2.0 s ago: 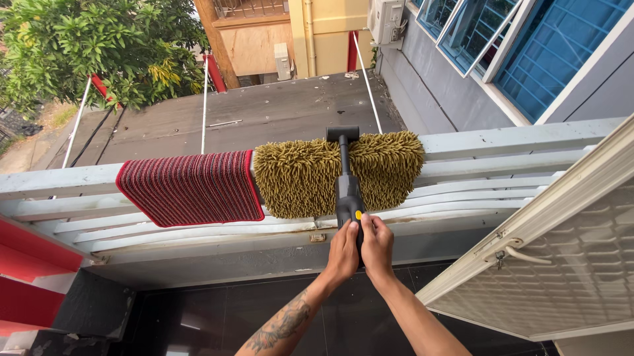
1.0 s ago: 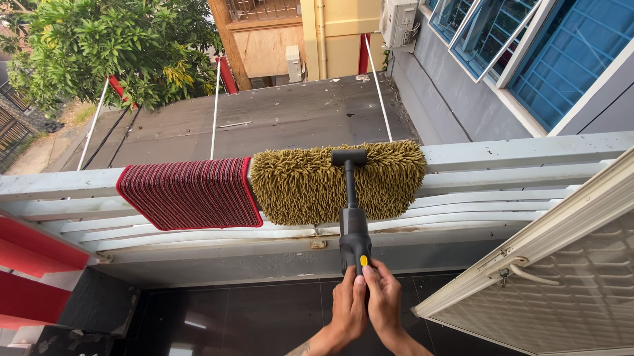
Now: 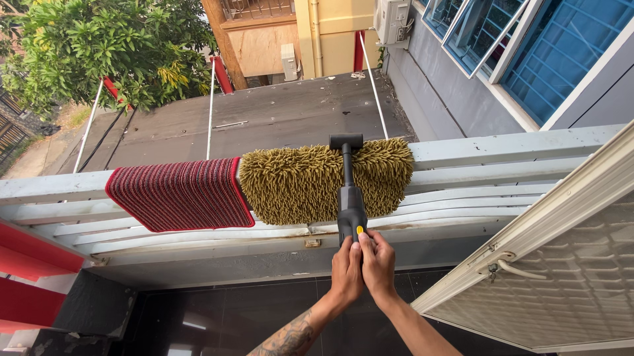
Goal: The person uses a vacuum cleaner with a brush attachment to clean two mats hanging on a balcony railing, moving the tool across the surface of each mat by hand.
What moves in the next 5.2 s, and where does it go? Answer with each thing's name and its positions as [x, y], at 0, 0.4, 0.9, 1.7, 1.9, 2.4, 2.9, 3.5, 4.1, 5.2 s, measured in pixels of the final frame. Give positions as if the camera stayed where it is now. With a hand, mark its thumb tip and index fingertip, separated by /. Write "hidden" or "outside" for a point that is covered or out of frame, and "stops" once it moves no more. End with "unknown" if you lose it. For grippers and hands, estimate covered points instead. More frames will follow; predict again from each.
black handheld vacuum cleaner: [351, 203] [360, 211] [369, 231] [396, 217] [395, 201] [402, 217] [402, 229] [403, 227] [413, 226] [414, 191]
left hand: [356, 240]/[362, 244] [366, 253]/[372, 256] [378, 281]/[386, 282] [408, 262]/[413, 263] [404, 237]/[409, 240] [412, 259]/[418, 260] [414, 274]/[416, 277] [412, 269]/[418, 273] [423, 272]/[429, 277] [422, 227]/[424, 228]
right hand: [362, 234]/[357, 232] [373, 246]/[366, 243] [383, 273]/[376, 267] [412, 253]/[403, 251] [409, 230]/[401, 230] [417, 250]/[409, 248] [420, 266]/[411, 262] [420, 263]/[412, 260] [430, 266]/[422, 262] [429, 220]/[422, 220]

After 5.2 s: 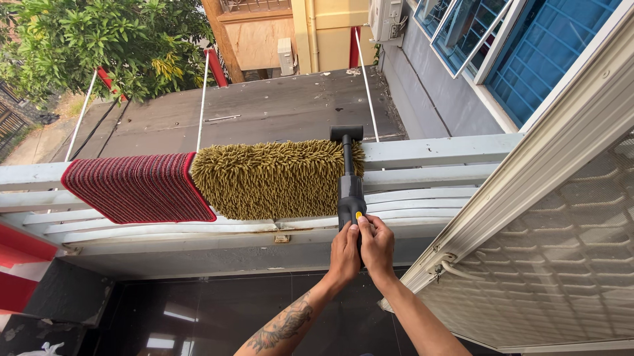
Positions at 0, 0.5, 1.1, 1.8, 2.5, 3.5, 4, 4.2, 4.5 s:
black handheld vacuum cleaner: [351, 191] [354, 201] [354, 203] [351, 204] [342, 201] [331, 219] [323, 198] [318, 219] [312, 217]
left hand: [354, 226]/[360, 228] [360, 245]/[366, 244] [362, 254]/[353, 238] [359, 252]/[353, 239] [349, 244]/[352, 241] [336, 270]/[342, 263] [329, 239]/[332, 235] [323, 270]/[329, 263] [316, 268]/[321, 260]
right hand: [362, 220]/[359, 219] [366, 232]/[361, 231] [364, 235]/[358, 238] [363, 234]/[358, 235] [354, 230]/[349, 233] [341, 254]/[336, 255] [334, 223]/[329, 228] [330, 253]/[325, 256] [324, 252]/[320, 253]

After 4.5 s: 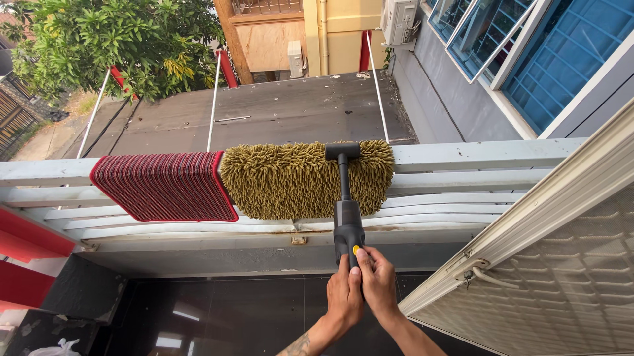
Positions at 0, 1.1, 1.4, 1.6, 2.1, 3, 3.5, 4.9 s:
black handheld vacuum cleaner: [348, 217] [334, 213] [337, 228] [339, 201] [344, 220] [320, 212] [316, 204] [297, 213]
left hand: [355, 267]/[357, 260] [337, 258]/[338, 256] [343, 287]/[339, 271] [342, 241]/[345, 244] [351, 267]/[354, 270] [300, 208]/[302, 207] [319, 174]/[324, 181] [307, 280]/[297, 281]
right hand: [360, 252]/[354, 253] [346, 244]/[336, 251] [347, 268]/[337, 267] [350, 229]/[341, 237] [359, 256]/[347, 260] [332, 239]/[321, 247] [325, 230]/[315, 242] [316, 241]/[304, 245]

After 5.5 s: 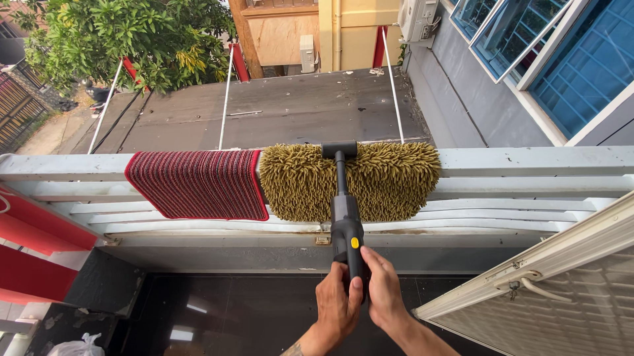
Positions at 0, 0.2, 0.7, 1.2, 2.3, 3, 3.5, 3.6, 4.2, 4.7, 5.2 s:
black handheld vacuum cleaner: [346, 213] [345, 227] [345, 225] [334, 197] [318, 206] [303, 203] [289, 233] [290, 217] [289, 227] [291, 243] [285, 221]
left hand: [360, 279]/[350, 277] [360, 295]/[350, 295] [358, 289]/[353, 293] [344, 247]/[338, 251] [329, 259]/[322, 264] [309, 253]/[303, 259] [295, 299]/[288, 302] [295, 275]/[289, 279] [298, 288]/[292, 290] [302, 307]/[298, 314] [294, 270]/[291, 279]
right hand: [368, 250]/[352, 251] [366, 270]/[349, 279] [370, 267]/[353, 273] [354, 229]/[341, 237] [340, 239]/[326, 248] [322, 233]/[309, 242] [311, 274]/[295, 284] [310, 252]/[295, 260] [311, 264]/[296, 271] [315, 278]/[301, 290] [305, 246]/[293, 257]

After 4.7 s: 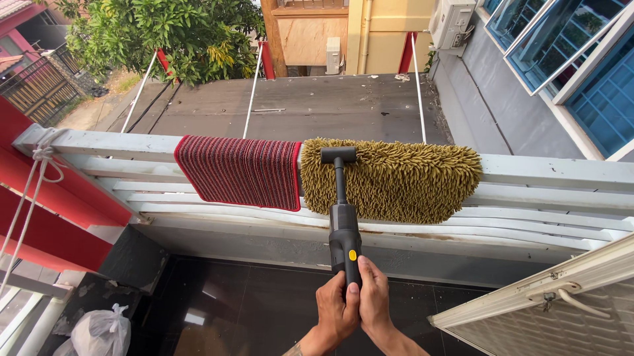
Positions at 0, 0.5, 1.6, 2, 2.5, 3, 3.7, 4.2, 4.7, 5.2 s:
black handheld vacuum cleaner: [344, 222] [339, 201] [308, 181] [303, 211] [301, 207] [304, 181] [303, 189] [310, 184] [311, 213] [315, 208]
left hand: [356, 283]/[349, 289] [348, 247]/[342, 256] [310, 228]/[306, 236] [298, 268]/[301, 270] [296, 258]/[300, 265] [300, 220]/[303, 232] [300, 226]/[307, 237] [305, 224]/[312, 234] [304, 262]/[313, 268] [311, 256]/[320, 266]
right hand: [365, 257]/[350, 268] [357, 226]/[344, 236] [324, 210]/[312, 220] [317, 249]/[303, 256] [315, 245]/[299, 251] [316, 207]/[305, 221] [313, 218]/[307, 229] [319, 216]/[312, 226] [321, 252]/[310, 259] [328, 247]/[317, 255]

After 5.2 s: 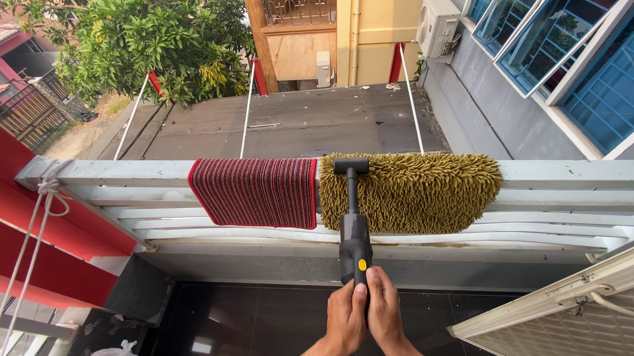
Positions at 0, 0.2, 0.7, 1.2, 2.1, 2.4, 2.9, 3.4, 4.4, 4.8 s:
black handheld vacuum cleaner: [355, 231] [357, 228] [360, 239] [361, 214] [373, 240] [375, 211] [383, 237] [391, 225] [402, 235] [400, 227]
left hand: [360, 284]/[368, 293] [363, 278]/[371, 285] [368, 294]/[375, 298] [369, 255]/[373, 267] [381, 293]/[387, 300] [381, 250]/[385, 260] [389, 291]/[395, 297] [397, 277]/[402, 286] [411, 283]/[414, 294] [406, 273]/[408, 287]
right hand: [373, 272]/[360, 281] [375, 265]/[363, 276] [379, 282]/[366, 288] [380, 242]/[371, 255] [391, 281]/[379, 286] [391, 241]/[381, 251] [399, 279]/[385, 282] [408, 265]/[396, 272] [420, 272]/[409, 279] [418, 262]/[407, 272]

